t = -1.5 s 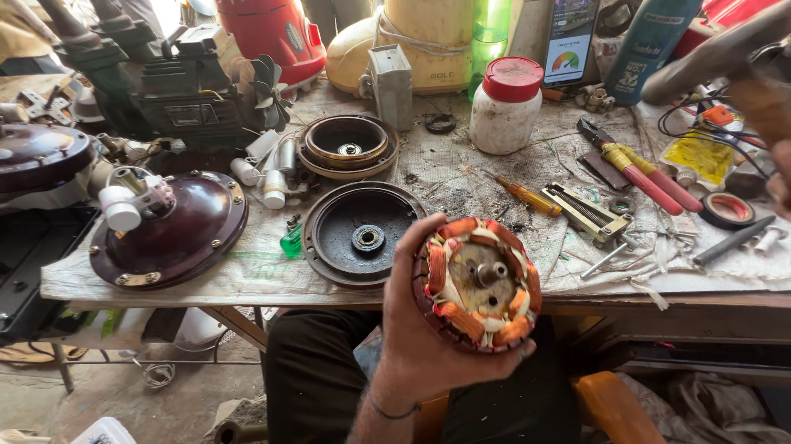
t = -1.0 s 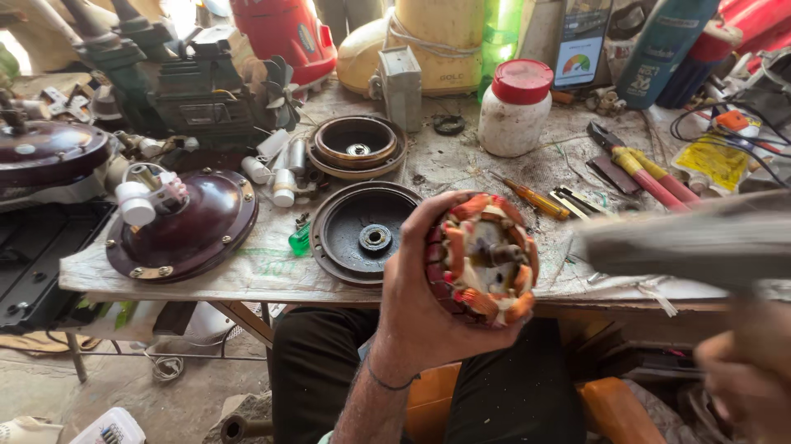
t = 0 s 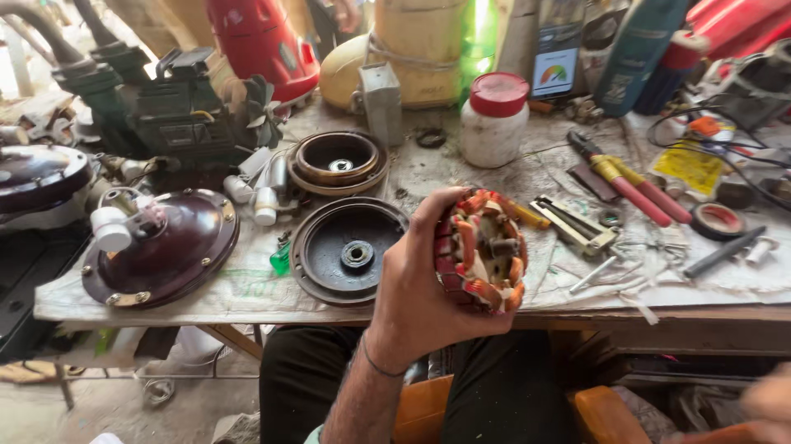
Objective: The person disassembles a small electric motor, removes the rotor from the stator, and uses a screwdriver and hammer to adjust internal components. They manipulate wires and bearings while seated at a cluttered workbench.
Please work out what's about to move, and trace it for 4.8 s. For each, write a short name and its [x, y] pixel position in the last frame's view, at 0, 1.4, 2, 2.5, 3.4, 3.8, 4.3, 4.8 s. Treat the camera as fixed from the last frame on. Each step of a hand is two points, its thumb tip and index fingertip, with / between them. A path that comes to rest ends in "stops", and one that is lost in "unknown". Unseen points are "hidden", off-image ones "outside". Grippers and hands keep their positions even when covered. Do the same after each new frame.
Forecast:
copper-wound motor stator with shaft: [480, 252] [488, 288] [490, 296] [478, 315] [499, 374] [507, 375] [512, 380] [500, 382]
wooden-handled hammer: hidden [692, 291] [692, 161] [668, 182] stops
left hand: [520, 302]/[461, 187] [522, 337]/[464, 216] [548, 357]/[462, 227] [527, 383]/[468, 259] [525, 433]/[502, 317] [520, 429]/[509, 324] [531, 421]/[508, 320] [532, 386]/[456, 305]
right hand: [680, 335]/[701, 301] [673, 329]/[701, 292] [700, 192]/[715, 161] [581, 278]/[565, 241] [522, 354]/[498, 337] [551, 326]/[516, 311] [542, 374]/[516, 351] [548, 385]/[527, 353]

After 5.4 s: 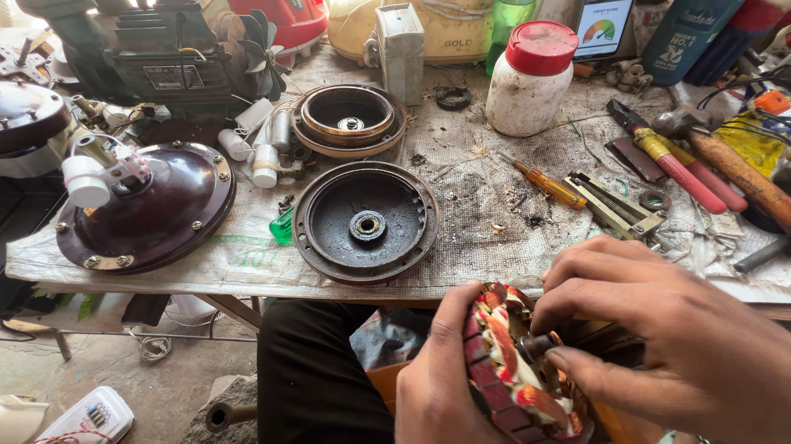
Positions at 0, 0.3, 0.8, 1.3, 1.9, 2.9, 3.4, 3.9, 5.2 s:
copper-wound motor stator with shaft: [522, 364] [474, 334] [417, 312] [447, 306] [444, 317] [456, 312] [429, 327] [376, 364] [386, 293]
dark round motor end cover with bearing: [365, 222] [365, 222] [365, 222] [365, 222] [365, 222] [365, 222] [365, 222] [373, 221] [434, 119]
left hand: [570, 386]/[469, 280] [500, 416]/[450, 268] [377, 398]/[429, 256] [495, 390]/[441, 243] [493, 372]/[417, 230] [513, 360]/[419, 251] [494, 386]/[383, 266] [316, 294]/[388, 276] [443, 336]/[344, 241]
right hand: [565, 364]/[547, 322] [576, 375]/[553, 267] [507, 380]/[496, 325] [561, 316]/[543, 278] [532, 320]/[511, 286] [551, 297]/[538, 256] [522, 257]/[512, 213] [411, 290]/[407, 249] [450, 188]/[466, 137]

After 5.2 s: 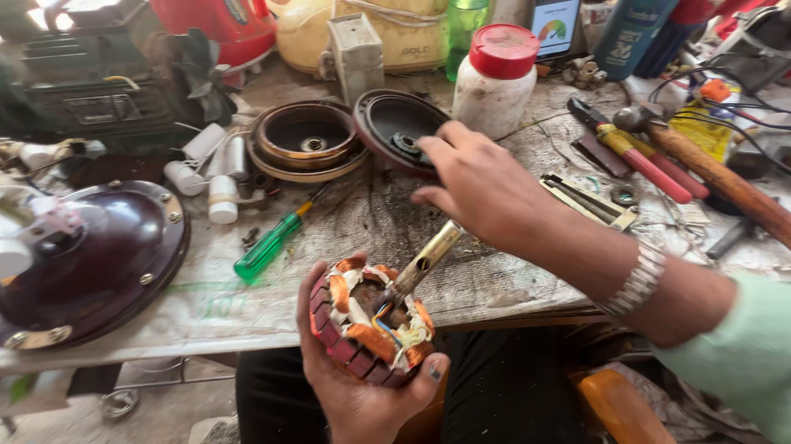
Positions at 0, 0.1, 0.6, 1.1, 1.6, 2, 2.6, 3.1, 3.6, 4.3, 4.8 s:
copper-wound motor stator with shaft: [372, 321] [373, 326] [365, 318] [377, 312] [397, 312] [420, 314] [425, 321] [425, 332] [419, 345] stops
dark metal file: [730, 238] [730, 238] [730, 238] [729, 234] [630, 271] [544, 304] [487, 319] [503, 322] [572, 227] [558, 220] [553, 220]
left hand: [438, 361]/[320, 269] [439, 360]/[320, 269] [432, 353]/[314, 265] [442, 348]/[330, 260] [472, 349]/[347, 260] [503, 379]/[368, 260] [507, 393]/[377, 267] [513, 404]/[375, 268] [435, 433]/[400, 266] [383, 410]/[445, 277] [358, 399]/[437, 280]
right hand: [425, 198]/[434, 145] [485, 193]/[493, 139] [724, 179]/[744, 146] [659, 223]/[661, 189] [610, 273]/[633, 216] [550, 326]/[568, 284] [502, 343]/[515, 302] [516, 349]/[533, 310] [569, 275]/[583, 235] [558, 265]/[564, 228] [556, 266]/[561, 227]

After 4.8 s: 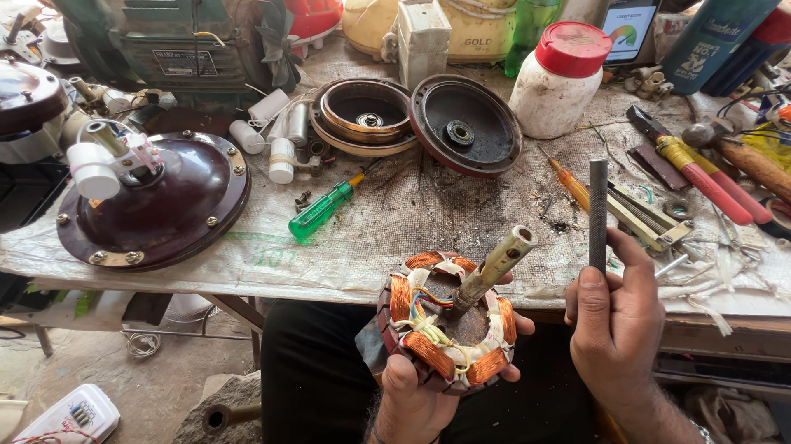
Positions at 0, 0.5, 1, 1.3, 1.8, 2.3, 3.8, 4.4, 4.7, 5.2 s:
copper-wound motor stator with shaft: [446, 322] [451, 320] [481, 331] [488, 330] [513, 326] [502, 295] [475, 258] [475, 256] [477, 257] [481, 265]
dark metal file: [597, 224] [600, 199] [689, 215] stops
orange-handled tester screwdriver: [570, 185] [570, 185] [570, 185] [570, 185] [570, 185] [570, 185] [570, 185] [570, 185] [572, 182] outside
left hand: [387, 362]/[469, 268] [409, 371]/[462, 271] [555, 411]/[427, 257] [577, 398]/[426, 267] [571, 419]/[463, 252] [559, 360]/[437, 246] [475, 279]/[458, 266] [468, 257]/[457, 253] [472, 268]/[483, 232] [477, 274]/[491, 245]
right hand: [589, 273]/[600, 235] [618, 242]/[628, 202] [649, 239]/[658, 195] [573, 294]/[552, 264] [580, 299]/[567, 268] [561, 267]/[548, 245] [600, 216]/[597, 185] [561, 202]/[572, 172] [561, 192]/[572, 167] [650, 255]/[711, 221]

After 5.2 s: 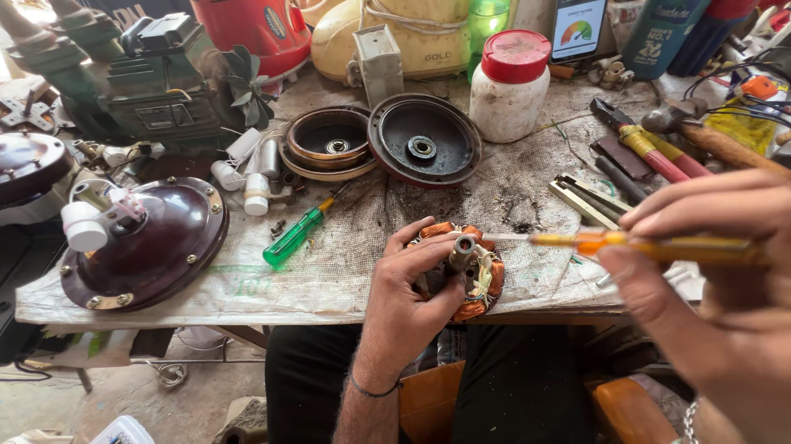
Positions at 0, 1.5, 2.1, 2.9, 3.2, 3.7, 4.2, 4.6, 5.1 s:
orange-handled tester screwdriver: [630, 244] [549, 226] [530, 229] [491, 247] [542, 203] [523, 255] [516, 225] [507, 191] [523, 245]
left hand: [458, 280]/[469, 250] [467, 277]/[477, 253] [467, 278]/[476, 253] [465, 279]/[475, 252] [474, 275]/[482, 247] [476, 271]/[481, 242] [477, 271]/[478, 248] [474, 274]/[477, 245] [469, 275]/[454, 252]
right hand: [603, 248]/[652, 210] [568, 230]/[555, 209] [566, 238]/[567, 229] [528, 261]/[565, 247] [540, 213]/[551, 198] [531, 266]/[552, 283] [619, 110]/[628, 90] [488, 228]/[483, 222] [515, 233]/[515, 219]

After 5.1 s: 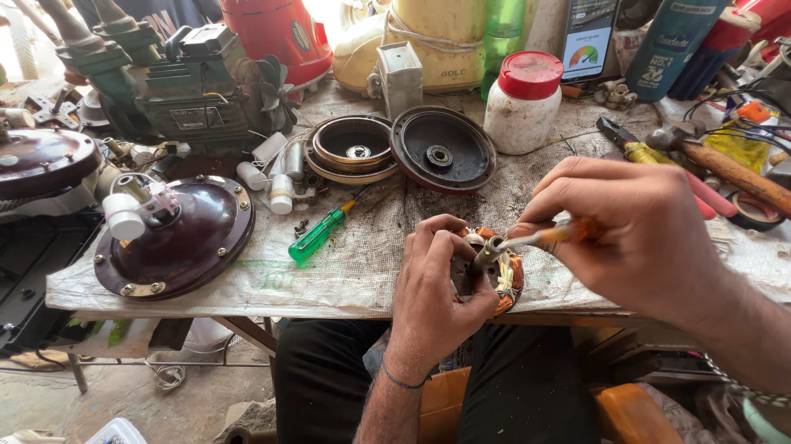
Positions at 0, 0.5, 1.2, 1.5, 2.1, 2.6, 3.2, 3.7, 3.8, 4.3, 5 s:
orange-handled tester screwdriver: [556, 234] [535, 232] [520, 261] [551, 246] [508, 237] [483, 251] [493, 256] [490, 239] [486, 225] [508, 243] [495, 207]
left hand: [479, 281]/[465, 258] [485, 281]/[470, 281] [483, 284]/[470, 281] [490, 282]/[471, 274] [471, 279]/[463, 265] [470, 272]/[464, 257] [473, 277]/[466, 264] [470, 277]/[466, 266] [469, 275]/[466, 265] [465, 281]/[463, 274] [472, 281]/[465, 265]
right hand: [528, 239]/[528, 226] [512, 246]/[514, 227] [518, 251]/[504, 236] [521, 251]/[521, 242] [526, 246]/[520, 229] [536, 235]/[513, 234] [512, 258]/[494, 239] [515, 247]/[509, 230] [505, 247]/[506, 228] [489, 259]/[486, 227] [478, 237]/[486, 219]

